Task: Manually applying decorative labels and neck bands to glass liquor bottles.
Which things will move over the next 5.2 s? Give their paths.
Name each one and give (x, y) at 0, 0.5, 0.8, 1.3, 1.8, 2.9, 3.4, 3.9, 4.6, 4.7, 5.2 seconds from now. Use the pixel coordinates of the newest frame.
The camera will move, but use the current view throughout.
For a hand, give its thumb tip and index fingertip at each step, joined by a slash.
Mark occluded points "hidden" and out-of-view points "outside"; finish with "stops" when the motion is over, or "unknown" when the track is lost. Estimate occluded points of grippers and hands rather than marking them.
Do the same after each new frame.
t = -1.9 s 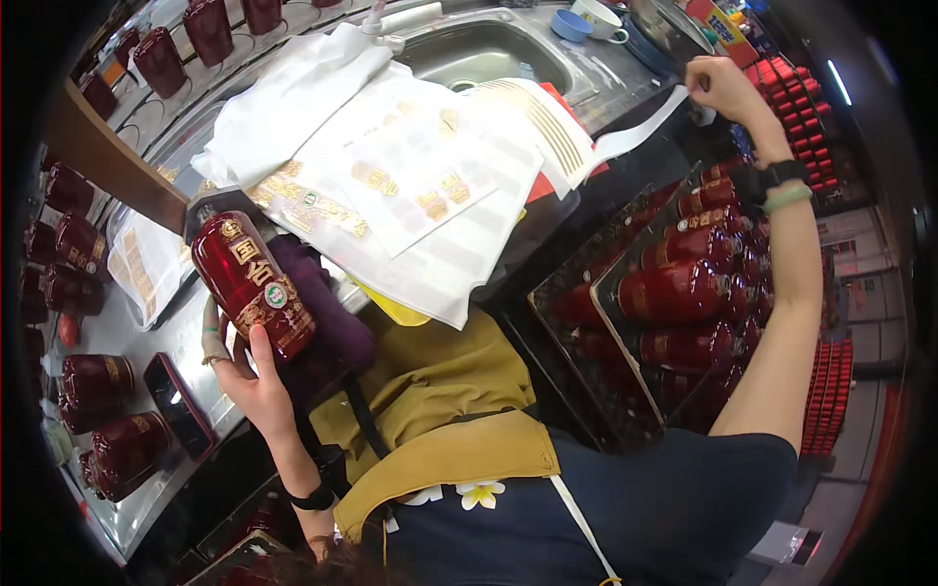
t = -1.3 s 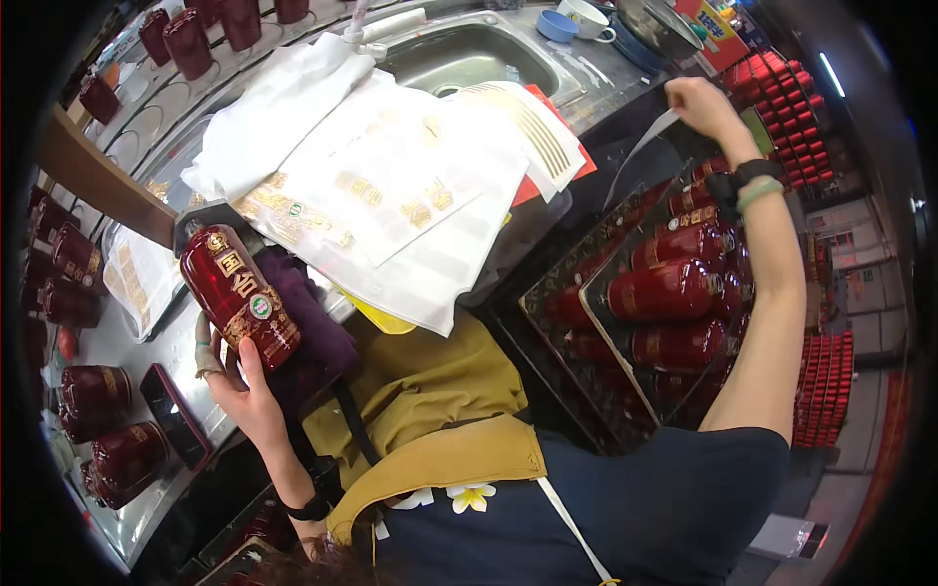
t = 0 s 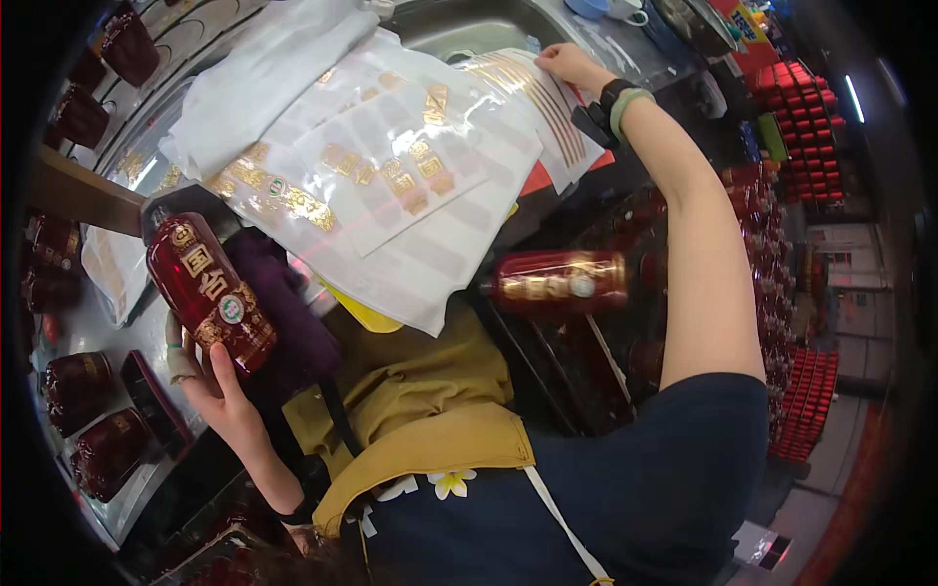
left hand: (211, 342)/(176, 311) (303, 469)/(202, 388) (296, 429)/(229, 312) (235, 452)/(195, 365) (187, 400)/(178, 342) unknown
right hand: (532, 61)/(538, 61) (552, 19)/(559, 26) outside outside (461, 75)/(469, 55) (457, 367)/(460, 369) (433, 350)/(434, 353) (446, 328)/(447, 330) (453, 313)/(454, 315) (455, 310)/(456, 312) (439, 256)/(440, 255)

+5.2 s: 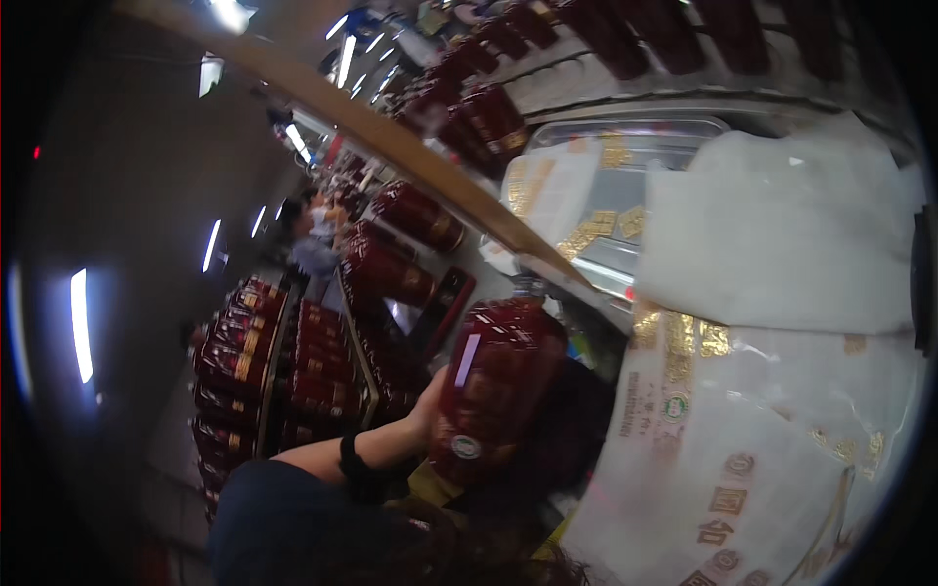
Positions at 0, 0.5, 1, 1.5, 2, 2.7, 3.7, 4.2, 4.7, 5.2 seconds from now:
red liquor bottle with gold lettering: hidden (542, 397) (588, 413) stops
right hand: (736, 551)/(739, 549) (731, 491)/(739, 482) (707, 520)/(720, 509) outside unknown

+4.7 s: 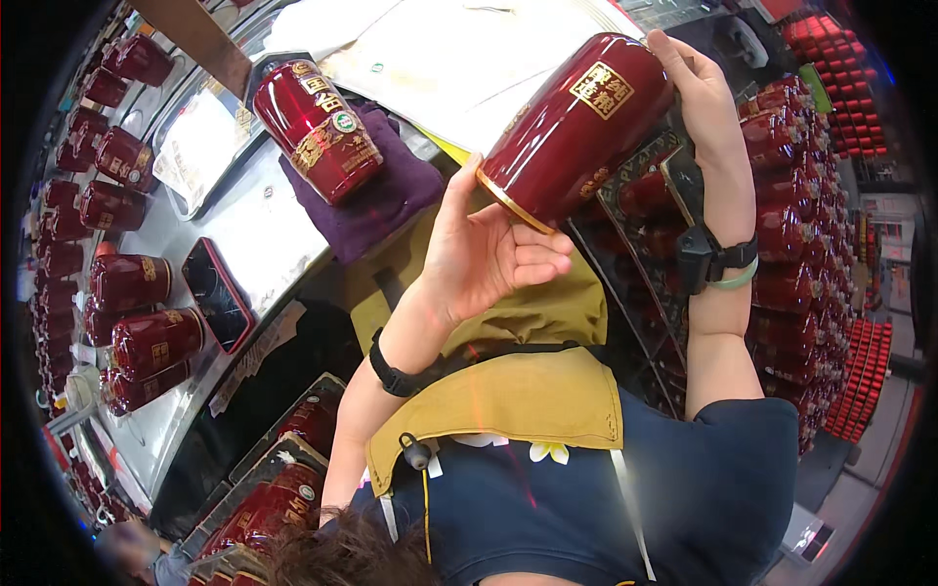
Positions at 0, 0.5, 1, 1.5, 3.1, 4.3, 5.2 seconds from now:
red liquor bottle with gold lettering and gold base band: (577, 132) (575, 118) (574, 118) (573, 106) (585, 103) (660, 155) (669, 134)
left hand: (454, 154)/(560, 201) (518, 197)/(475, 130) (540, 216)/(494, 151) (536, 202)/(509, 145) (505, 178)/(500, 143) (541, 200)/(547, 161) (617, 223)/(580, 100)
right hand: (651, 33)/(626, 40) (657, 38)/(636, 55) (666, 46)/(647, 72) (674, 50)/(647, 66) (664, 22)/(645, 41) (696, 60)/(674, 65) (665, 31)/(655, 32)

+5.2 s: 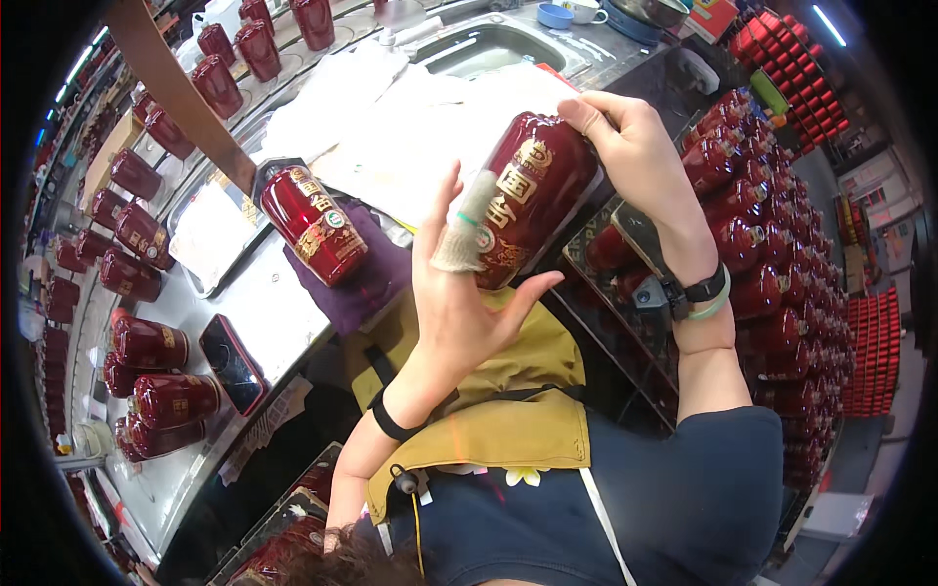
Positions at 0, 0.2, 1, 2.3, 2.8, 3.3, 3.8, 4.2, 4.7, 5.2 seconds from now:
red liquor bottle with gold lettering and gold base band: (528, 198) (512, 195) (351, 144) (323, 61) (328, 96) stops
small dark scraper card: hidden hidden hidden hidden hidden hidden (343, 276) (326, 216) (330, 229) (368, 168)
left hand: (551, 273)/(496, 183) (521, 246)/(437, 161) (373, 172)/(385, 164) (256, 227)/(227, 222) (270, 271)/(257, 258) (279, 251)/(278, 239) (252, 250)/(285, 232) (261, 241)/(301, 225) (354, 281)/(281, 254) (352, 275)/(288, 246)
right hand: (563, 105)/(562, 105) (553, 100)/(554, 106) (427, 65)/(417, 76) (332, 113)/(340, 69) (412, 55)/(407, 54) (370, 118)/(366, 134) (371, 262)/(353, 262) (347, 208)/(335, 202) (354, 237)/(341, 239) (373, 171)/(367, 155)

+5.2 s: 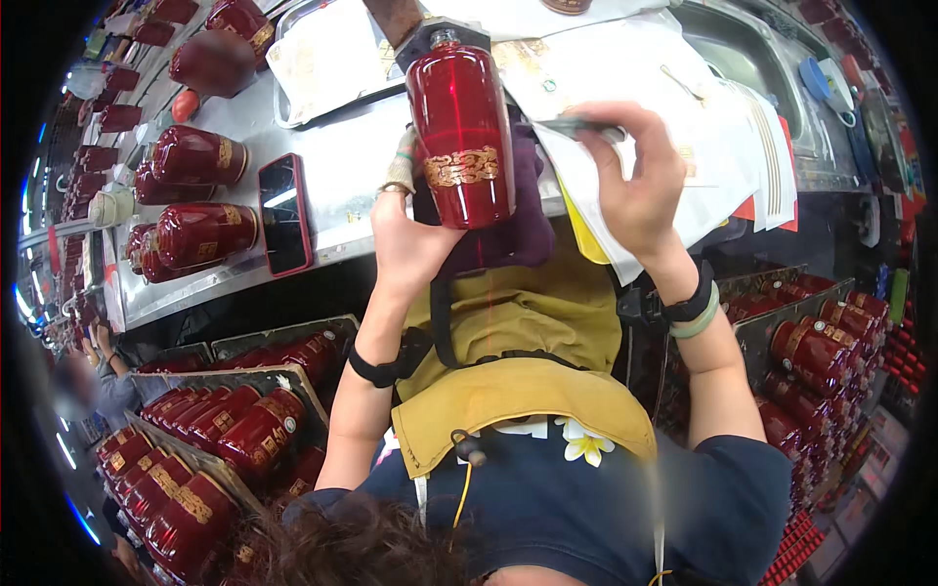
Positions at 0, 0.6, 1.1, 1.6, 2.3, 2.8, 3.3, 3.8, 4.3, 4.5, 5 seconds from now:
thin gold decal strip: hidden (684, 105) (648, 123) (557, 175) (572, 210) (525, 223) (509, 247) (572, 236) (538, 222) (542, 226) (569, 252)
small dark scraper card: (577, 125) hidden hidden hidden (632, 281) (601, 283) (576, 272) (653, 230) (633, 261) (618, 271) (650, 237)
left hand: (474, 206)/(416, 130) (465, 220)/(392, 149) (417, 180)/(370, 109) (543, 179)/(512, 113) (552, 258)/(501, 148) (500, 236)/(452, 146) (517, 284)/(461, 213) (521, 296)/(509, 230) (528, 272)/(493, 178) (518, 246)/(491, 173) (511, 229)/(518, 148)
right hand: (580, 130)/(587, 109) (684, 91)/(693, 86) (686, 84)/(679, 71) (585, 251)/(583, 236) (563, 292)/(576, 238) (551, 295)/(549, 279) (514, 271)/(516, 259) (629, 143)/(603, 138) (596, 230)/(559, 203) (579, 243)/(547, 213) (579, 219)/(580, 201)

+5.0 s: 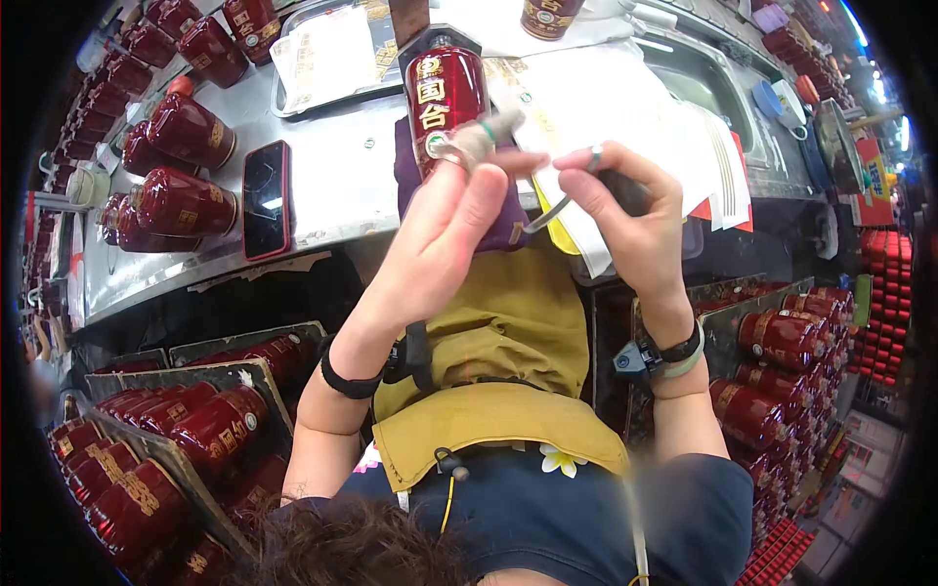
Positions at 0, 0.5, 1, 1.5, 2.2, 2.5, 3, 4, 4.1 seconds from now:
thin gold decal strip: (554, 209) (553, 209) (514, 216) (561, 226) (536, 209) (526, 202) (505, 189) (470, 201) (470, 201)
small dark scraper card: (624, 192) (605, 210) (589, 225) (613, 211) (599, 205) (593, 203) (582, 198) (547, 204) (548, 204)
left hand: (508, 174)/(510, 122) (521, 210)/(520, 160) (475, 215)/(492, 165) (455, 206)/(407, 139) (450, 208)/(398, 141) (457, 200)/(409, 137) (470, 208)/(414, 137) (448, 199)/(408, 152) (448, 199)/(408, 152)
right hand: (563, 178)/(563, 164) (594, 201)/(605, 224) (533, 225)/(525, 215) (563, 209)/(564, 214) (673, 98)/(682, 96) (654, 57)/(662, 64) (523, 192)/(524, 189) (491, 200)/(500, 203) (491, 199)/(500, 203)

